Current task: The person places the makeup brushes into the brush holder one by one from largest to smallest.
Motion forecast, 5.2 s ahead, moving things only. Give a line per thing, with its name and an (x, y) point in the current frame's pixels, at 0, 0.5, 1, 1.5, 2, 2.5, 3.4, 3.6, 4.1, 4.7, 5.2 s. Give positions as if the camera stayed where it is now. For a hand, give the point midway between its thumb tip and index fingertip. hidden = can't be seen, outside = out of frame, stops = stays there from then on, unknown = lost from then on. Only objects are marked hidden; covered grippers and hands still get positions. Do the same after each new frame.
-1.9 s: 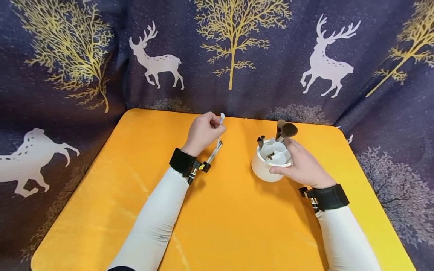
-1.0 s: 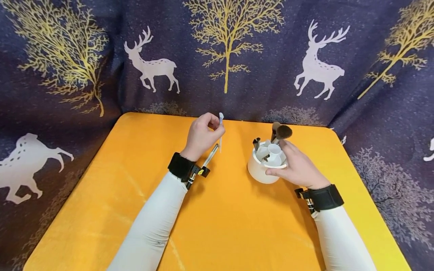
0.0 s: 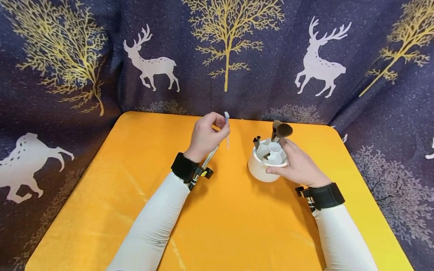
white makeup brush with pale blue tip: (228, 130) (236, 133) (240, 135) (245, 137) (250, 140) (253, 143) (257, 147) stops
left hand: (226, 125) (234, 128) (239, 129) (243, 133) (246, 136) (251, 140) (251, 140) (248, 137) (239, 131) (229, 128) (223, 130)

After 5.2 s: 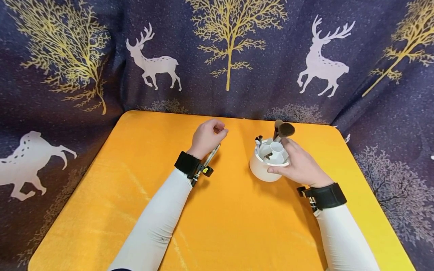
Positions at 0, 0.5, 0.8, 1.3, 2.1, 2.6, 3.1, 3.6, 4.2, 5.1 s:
left hand: (225, 129) (220, 133) (217, 135) (214, 141) (211, 146) stops

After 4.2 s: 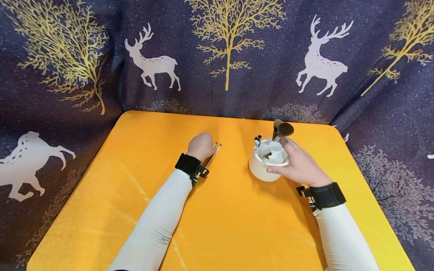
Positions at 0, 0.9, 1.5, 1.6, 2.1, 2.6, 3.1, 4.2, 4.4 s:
thin white makeup brush with dark tip: (210, 154) (210, 151) (210, 149) (210, 148) (210, 146) (211, 143) (213, 139) (219, 132) (220, 130)
left hand: (210, 149) (211, 148) (212, 146) (212, 146) (210, 144) (212, 142) (213, 139) (219, 130) (220, 129)

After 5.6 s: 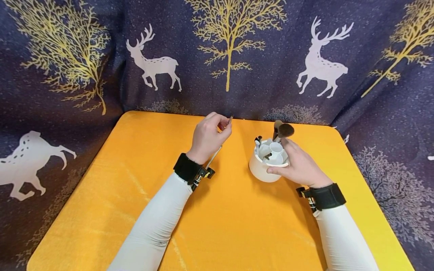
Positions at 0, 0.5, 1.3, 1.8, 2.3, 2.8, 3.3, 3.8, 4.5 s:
thin white makeup brush with dark tip: (226, 129) (231, 129) (239, 134) (244, 136) (247, 138) (251, 139) (253, 140) (255, 141) (260, 144)
left hand: (228, 125) (233, 125) (243, 129) (247, 132) (248, 132) (250, 133) (251, 134) (253, 135) (258, 138)

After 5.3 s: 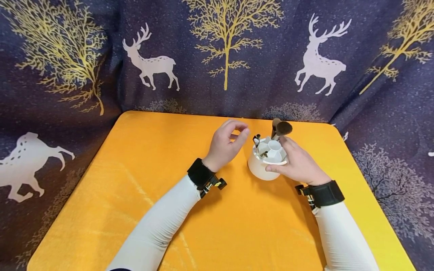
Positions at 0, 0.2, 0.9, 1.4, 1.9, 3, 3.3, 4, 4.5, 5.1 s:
left hand: (248, 130) (243, 127) (232, 123) (227, 123) (223, 127) (217, 142) (215, 147) (213, 151) stops

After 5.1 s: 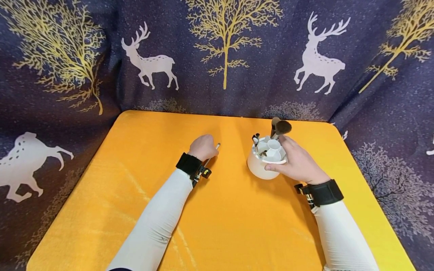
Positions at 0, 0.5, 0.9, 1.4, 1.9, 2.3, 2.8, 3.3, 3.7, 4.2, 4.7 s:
thin white makeup brush with small brown tip: (212, 154) (212, 154) (212, 154) (214, 152) (215, 148) (218, 142) (220, 137) (222, 135) (223, 133) (226, 131) (230, 130)
left hand: (212, 153) (212, 152) (213, 152) (214, 151) (216, 148) (220, 139) (221, 133) (222, 130) (223, 129) (225, 128) (229, 127)

